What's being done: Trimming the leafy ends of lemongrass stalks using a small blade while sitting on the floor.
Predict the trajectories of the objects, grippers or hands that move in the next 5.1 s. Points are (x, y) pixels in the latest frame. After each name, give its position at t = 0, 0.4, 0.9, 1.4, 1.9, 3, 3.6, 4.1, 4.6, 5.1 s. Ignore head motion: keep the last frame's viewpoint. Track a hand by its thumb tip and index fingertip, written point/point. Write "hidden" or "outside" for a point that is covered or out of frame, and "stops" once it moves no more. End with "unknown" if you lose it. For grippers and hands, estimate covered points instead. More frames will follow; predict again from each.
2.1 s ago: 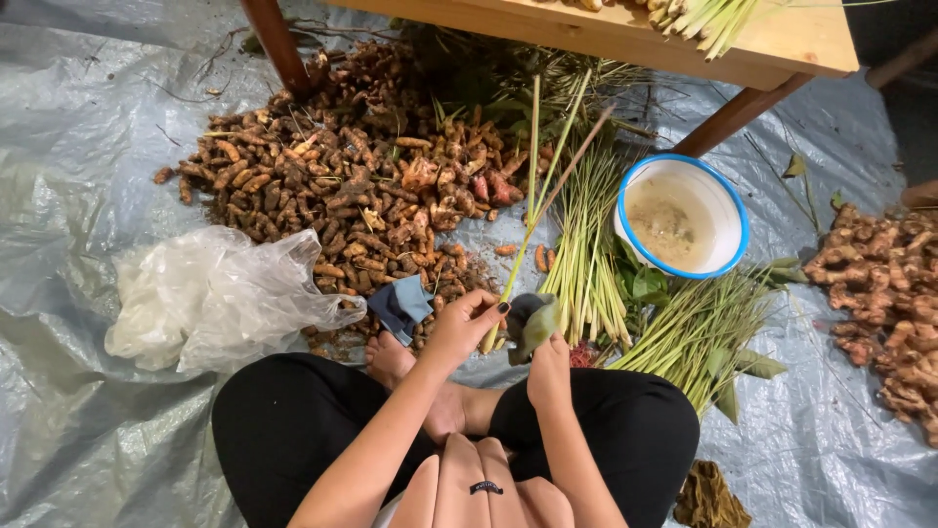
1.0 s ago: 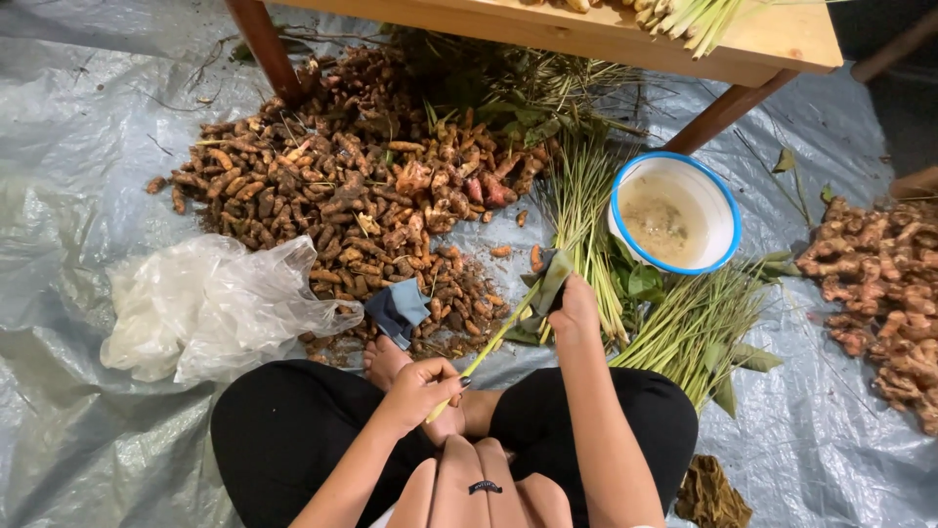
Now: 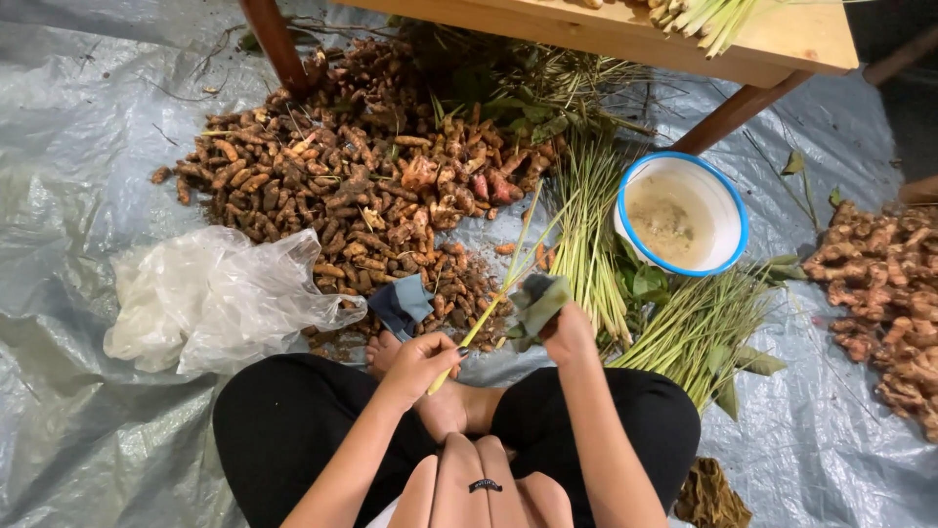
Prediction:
grey-green cloth: (538, 305) (532, 296) (556, 277) (544, 294) (513, 323) (496, 364) (528, 325) (534, 324) (547, 310) (584, 276)
lemongrass stalk with a brown leaf: (503, 293) (543, 273) (561, 255) (560, 258) (542, 237) (510, 238) (514, 233) (532, 245) (556, 281) (534, 314)
left hand: (460, 355)/(457, 358) (481, 336)/(486, 353) (502, 363)/(494, 341) (505, 357)/(488, 327) (503, 340)/(478, 311) (502, 307)/(513, 314) (503, 308)/(511, 320) (510, 330)/(514, 341) (502, 363)/(505, 363) (461, 383)/(463, 392)
right hand: (553, 279)/(539, 283) (539, 276)/(533, 277) (562, 250)/(555, 257) (548, 267)/(542, 278) (519, 306)/(510, 310) (497, 350)/(481, 370) (520, 335)/(517, 329) (539, 316)/(530, 311) (558, 293)/(551, 285) (597, 254)/(592, 254)

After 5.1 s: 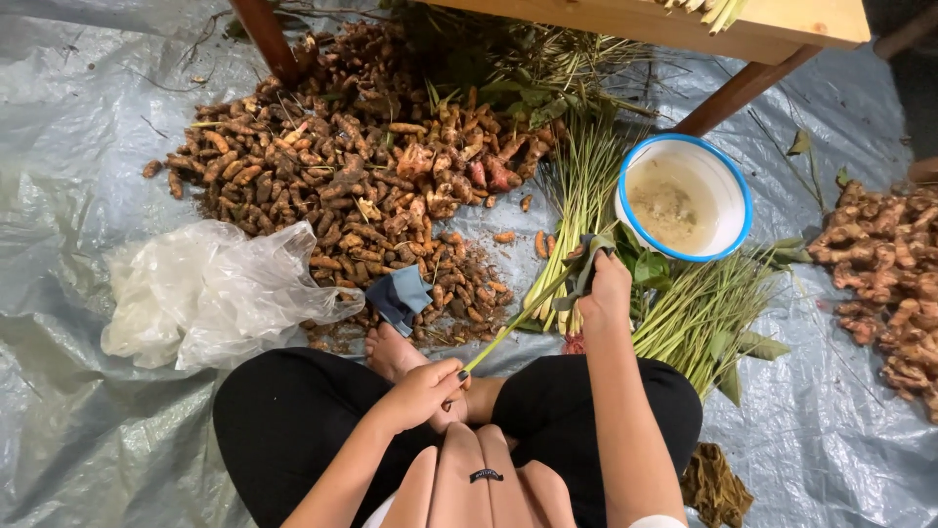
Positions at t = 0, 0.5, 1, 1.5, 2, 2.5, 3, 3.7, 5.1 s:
grey-green cloth: (585, 267) (634, 265) (522, 310) (495, 327) (486, 366) (492, 362) (508, 339) (542, 316) hidden
lemongrass stalk with a brown leaf: (533, 307) (517, 314) (539, 281) (488, 295) (455, 266) (447, 250) (452, 243) (569, 175) outside
left hand: (460, 377)/(462, 386) (445, 379)/(451, 391) (493, 357)/(494, 374) (497, 288)/(508, 297) (449, 240)/(466, 251) (440, 233)/(455, 237) (475, 269)/(488, 272) (556, 233)/(569, 212) (476, 318)/(486, 315)
right hand: (598, 244)/(593, 244) (656, 249)/(660, 248) (535, 301)/(527, 296) (493, 322)/(481, 327) (491, 378)/(475, 366) (501, 381)/(494, 379) (518, 368)/(530, 332) (551, 305)/(545, 304) (697, 38)/(686, 69)

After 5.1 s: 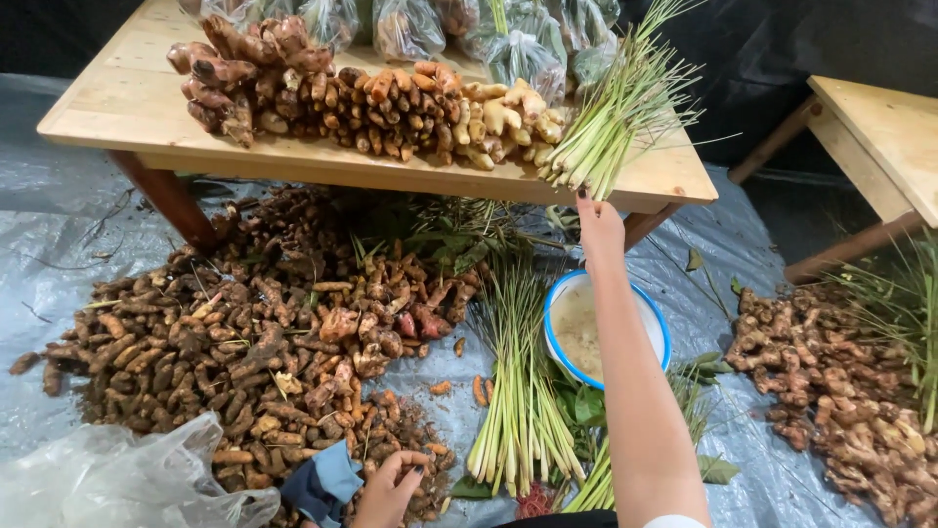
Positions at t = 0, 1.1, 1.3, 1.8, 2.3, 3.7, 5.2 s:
grey-green cloth: hidden (522, 442) (568, 428) (543, 420) (532, 420) (487, 434) (476, 428)
lemongrass stalk with long green leaves: hidden hidden hidden hidden hidden (419, 375) (488, 417)
left hand: (417, 470)/(427, 463) (454, 468)/(461, 450) (469, 451)/(477, 444) (479, 432)/(468, 419) (476, 438)/(466, 430) (367, 483)/(367, 471) outside
right hand: (583, 192)/(579, 212) (526, 449)/(533, 420) (576, 429)/(580, 411) (552, 418)/(556, 404) (538, 422)/(542, 409) (498, 442)/(493, 403) (492, 414)/(479, 415)

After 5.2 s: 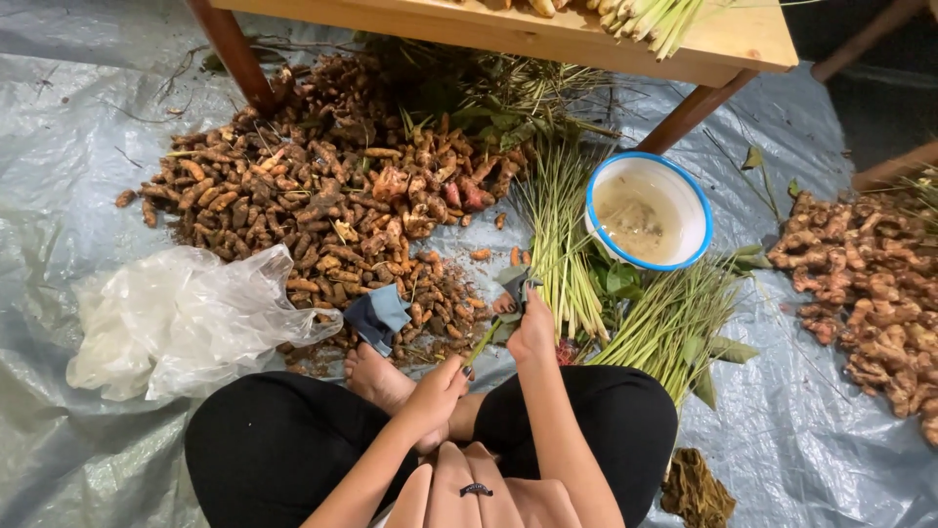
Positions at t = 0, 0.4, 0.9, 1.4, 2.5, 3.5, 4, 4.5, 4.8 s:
grey-green cloth: (513, 295) (544, 279) (500, 303) (553, 268) (490, 336) (478, 373) (486, 383) (492, 335) (494, 322)
lemongrass stalk with long green leaves: (525, 286) (528, 301) (527, 269) (542, 285) (461, 266) (448, 240) (461, 237) (477, 238) (498, 242)
left hand: (462, 376)/(461, 380) (443, 386)/(447, 392) (474, 346)/(475, 362) (456, 370)/(466, 368) (464, 287)/(476, 291) (447, 245)/(466, 252) (465, 255)/(478, 237) (487, 272)/(489, 266) (510, 283)/(503, 282)
right hand: (529, 284)/(517, 284) (562, 271)/(549, 269) (517, 289)/(516, 284) (572, 256)/(563, 257) (504, 308)/(494, 310) (480, 362)/(470, 355) (500, 358)/(487, 356) (511, 332)/(492, 331) (508, 306)/(498, 289)

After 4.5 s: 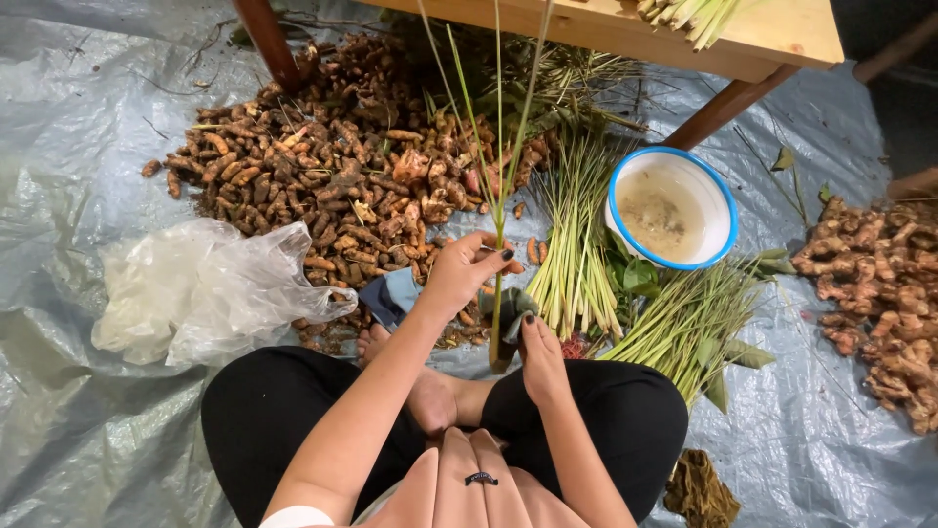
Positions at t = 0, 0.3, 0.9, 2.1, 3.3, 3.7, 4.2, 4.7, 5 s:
grey-green cloth: (507, 320) (511, 307) (490, 360) (539, 275) (561, 266) (599, 244) (589, 259) (512, 287) (558, 260)
lemongrass stalk with long green leaves: (500, 220) (520, 226) (491, 212) (584, 232) (557, 271) (546, 274) (480, 262) (550, 247) (582, 224)
left hand: (509, 254)/(511, 249) (531, 268)/(523, 267) (505, 235)/(504, 241) (507, 312)/(517, 313) (457, 345)/(475, 351) (426, 349)/(446, 354) (420, 337)/(438, 339) (488, 311)/(500, 318) (497, 345)/(501, 330)
right hand: (527, 318)/(507, 316) (526, 291)/(516, 274) (501, 348)/(485, 347) (593, 276)/(572, 264) (587, 248)/(578, 242) (625, 226)/(614, 222) (620, 240)/(603, 235) (533, 275)/(524, 270) (586, 239)/(578, 240)

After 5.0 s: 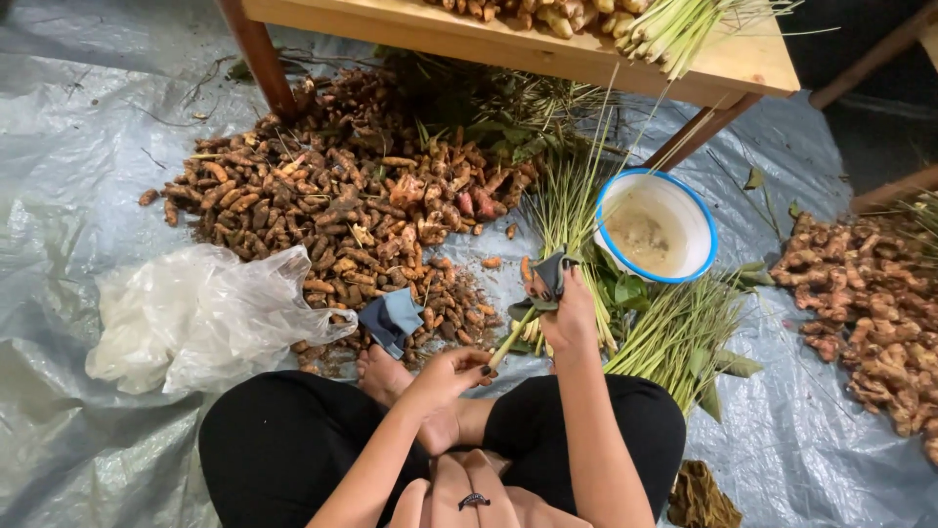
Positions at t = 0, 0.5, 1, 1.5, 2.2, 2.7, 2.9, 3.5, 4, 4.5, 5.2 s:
grey-green cloth: (544, 285) (517, 304) (500, 333) (481, 355) (488, 363) (490, 372) (510, 345) (519, 322) (529, 297) (577, 273) (654, 264)
lemongrass stalk with long green leaves: (566, 249) (553, 248) (550, 224) (505, 215) (495, 210) (481, 213) (494, 224) (546, 282) (537, 287) (533, 308) (467, 328)
left hand: (487, 370)/(491, 355) (497, 355)/(495, 346) (470, 338)/(470, 324) (505, 297)/(510, 300) (504, 313)/(511, 313) (490, 315)/(493, 317) (492, 340)/(490, 338) (482, 387)/(490, 382) (454, 380)/(469, 387) (421, 400)/(441, 406) (383, 408)/(399, 412)
right hand: (570, 264)/(563, 265) (533, 288)/(524, 283) (514, 313)/(504, 317) (489, 340)/(480, 331) (497, 344)/(490, 336) (490, 360)/(486, 354) (530, 336)/(528, 324) (541, 315)/(527, 305) (545, 283)/(532, 278) (596, 256)/(582, 252) (683, 265)/(672, 255)

